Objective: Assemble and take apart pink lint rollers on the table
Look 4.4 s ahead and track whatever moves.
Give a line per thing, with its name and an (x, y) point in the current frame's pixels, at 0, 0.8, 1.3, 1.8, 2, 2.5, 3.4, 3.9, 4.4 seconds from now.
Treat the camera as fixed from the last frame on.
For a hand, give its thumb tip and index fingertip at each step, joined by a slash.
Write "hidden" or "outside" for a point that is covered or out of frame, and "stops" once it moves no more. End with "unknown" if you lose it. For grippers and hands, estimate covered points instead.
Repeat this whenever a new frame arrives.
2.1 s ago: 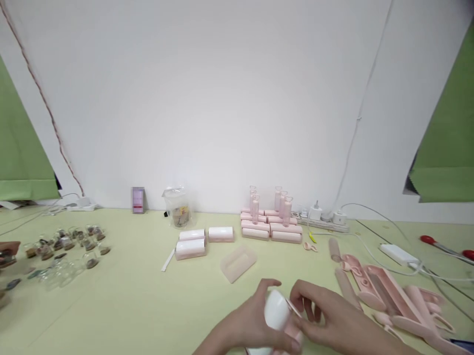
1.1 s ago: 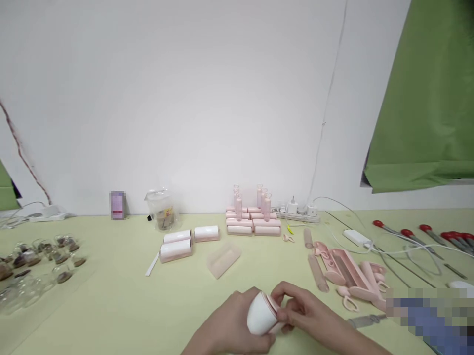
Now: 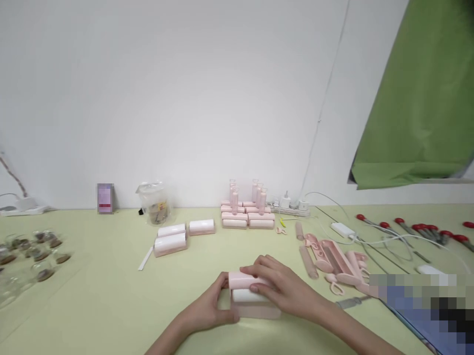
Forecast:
white lint roll in pink frame: (252, 289) (255, 296) (255, 297) (255, 297) (255, 297) (255, 308) (257, 295) stops
translucent roller cover: (256, 309) (256, 311) (256, 313) (255, 311) (255, 311) (262, 319) (258, 309) (257, 309) (256, 305)
translucent pink handle tube: (308, 262) (284, 263) (268, 263) (256, 280) (257, 281) (258, 281) (256, 265) stops
left hand: (238, 321)/(240, 282) (235, 319)/(238, 283) (238, 323)/(239, 283) (238, 318)/(240, 282) (239, 319)/(240, 284) (254, 338)/(243, 311) (253, 271)/(231, 235) (277, 260)/(261, 269) (279, 269)/(267, 275)
right hand: (254, 287)/(241, 276) (286, 252)/(284, 254) (271, 265)/(268, 263) (259, 280)/(263, 286) (257, 280)/(255, 285) (255, 295)/(260, 288) (285, 230)/(283, 225) (280, 229)/(280, 225) unknown

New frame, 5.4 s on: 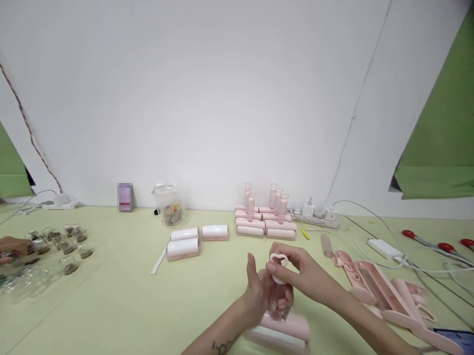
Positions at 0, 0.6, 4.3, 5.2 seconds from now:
white lint roll in pink frame: (280, 330) (279, 327) (251, 238) (251, 238)
translucent roller cover: (276, 344) (274, 339) (250, 246) (250, 246)
translucent pink handle tube: (278, 293) (280, 295) (251, 219) (251, 219)
pink heart loop cap: (278, 263) (285, 264) (252, 201) (252, 201)
white lint roll: (183, 248) (183, 248) (180, 253) (284, 285)
translucent roller cover: (184, 255) (184, 255) (183, 258) (267, 270)
left hand: (245, 249)/(286, 295) (263, 263)/(287, 297) unknown
right hand: (264, 265)/(278, 271) (266, 260)/(252, 272) (182, 261)/(184, 245) (286, 266)/(272, 269)

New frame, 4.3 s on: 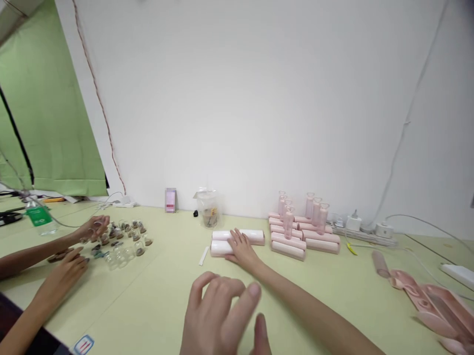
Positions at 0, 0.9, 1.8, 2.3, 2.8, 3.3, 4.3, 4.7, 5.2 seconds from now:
white lint roll: (224, 248) (326, 289) (328, 300) (327, 327) (331, 328) (331, 330) (321, 298) (309, 322) (308, 326)
translucent roller cover: (224, 254) (313, 274) (290, 269) stops
pink roller frame: (450, 311) (450, 311) (450, 311) (450, 311) (450, 311) (450, 311) (450, 311) (450, 311) (470, 315)
right hand: (225, 257)/(225, 243) (329, 274)/(314, 275) (323, 279)/(311, 282) (307, 296)/(305, 314) (307, 299)/(304, 314) (307, 305)/(299, 307) (318, 315)/(314, 272) (329, 349)/(314, 271) (461, 299)/outside

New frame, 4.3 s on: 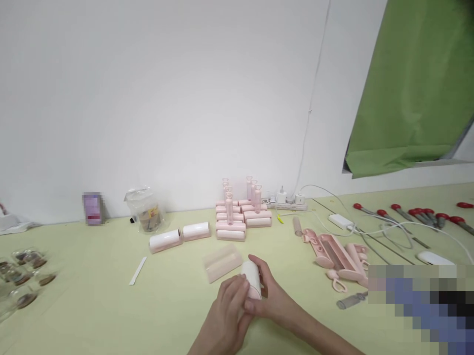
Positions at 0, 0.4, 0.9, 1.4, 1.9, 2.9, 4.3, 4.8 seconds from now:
white lint roll: (252, 281) (243, 309) (244, 311) (222, 289) (229, 297) (257, 338) hidden (259, 289)
translucent roller cover: (222, 263) (222, 263) (222, 263) (222, 263) (222, 263) (222, 263) (222, 263) (266, 315)
pink roller frame: (335, 252) (335, 252) (342, 252) (262, 273) (243, 296) (279, 329) hidden (251, 275)
left hand: (246, 309)/(245, 280) (244, 275)/(236, 265) (245, 281)/(236, 268) (219, 266)/(215, 259) (226, 272)/(222, 262) outside/(279, 323) (240, 300)/(219, 251) (257, 325)/(248, 290)
right hand: (247, 302)/(251, 253) (257, 331)/(247, 255) (339, 241)/(351, 250) (256, 246)/(249, 259) (235, 269)/(236, 259) (290, 330)/(282, 338) unknown

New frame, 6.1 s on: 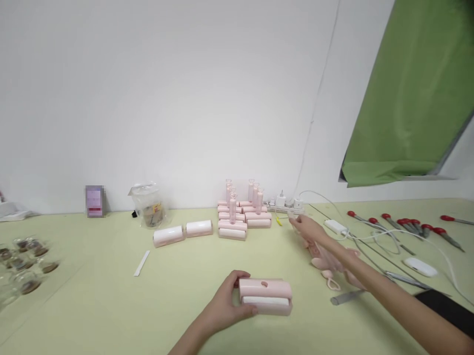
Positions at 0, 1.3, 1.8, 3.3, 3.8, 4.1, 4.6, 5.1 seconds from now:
white lint roll: (265, 301) (267, 307) (270, 305) (276, 311) (274, 310) (272, 312) (273, 312) (276, 306)
translucent roller cover: (267, 310) (268, 316) (273, 311) (277, 314) (275, 314) (273, 316) (274, 315) (275, 307)
pink roller frame: (265, 288) (267, 293) (265, 296) (280, 297) (280, 298) (279, 299) (280, 300) (281, 295)
translucent pink handle tube: (294, 219) (268, 277) (267, 280) (269, 274) stops
pink heart loop cap: (331, 281) (331, 281) (331, 281) (274, 253) stops
left hand: (254, 315)/(249, 281) (257, 314)/(251, 283) (262, 322)/(247, 301) (283, 275)/(273, 280) (282, 280)/(279, 274) (279, 281)/(279, 283) (281, 284)/(279, 282) (280, 257)/(280, 277)
right hand: (285, 225)/(287, 226) (269, 281)/(287, 274) (265, 276)/(272, 277) (269, 257)/(274, 263) (258, 254)/(249, 272) (256, 254)/(244, 277) (257, 252)/(247, 278) (255, 259)/(240, 266)

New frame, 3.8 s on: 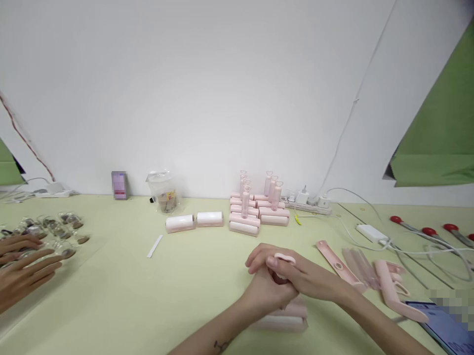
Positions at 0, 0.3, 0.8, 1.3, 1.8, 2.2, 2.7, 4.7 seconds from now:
white lint roll: (281, 320) (280, 323) (281, 326) (286, 326) (282, 331) (282, 335) (278, 330) (285, 234)
translucent roller cover: (281, 327) (280, 331) (281, 334) (284, 332) (282, 338) (281, 343) (277, 340) (286, 238)
pink roller frame: (290, 309) (289, 311) (291, 314) (293, 315) (291, 324) (290, 324) (288, 319) (286, 225)
translucent pink handle tube: (280, 280) (282, 282) (282, 280) (282, 288) (281, 293) (280, 298) (282, 290) (288, 209)
pink heart loop cap: (284, 259) (284, 261) (286, 257) (287, 260) (289, 267) (285, 270) (284, 267) (292, 191)
translucent roller cover: (210, 224) (210, 224) (210, 224) (210, 224) (210, 224) (210, 224) (210, 224) (279, 299)
left hand: (295, 289)/(291, 282) (291, 289)/(291, 292) (293, 292)/(291, 291) (294, 266)/(292, 286) (281, 265)/(288, 289) (285, 280)/(286, 295) (287, 275)/(286, 290) (310, 260)/(286, 239)
right hand: (267, 258)/(255, 276) (265, 258)/(249, 280) (266, 255)/(253, 281) (264, 263)/(246, 266) (267, 270)/(270, 283) (270, 270)/(266, 272) (287, 275)/(269, 269) unknown

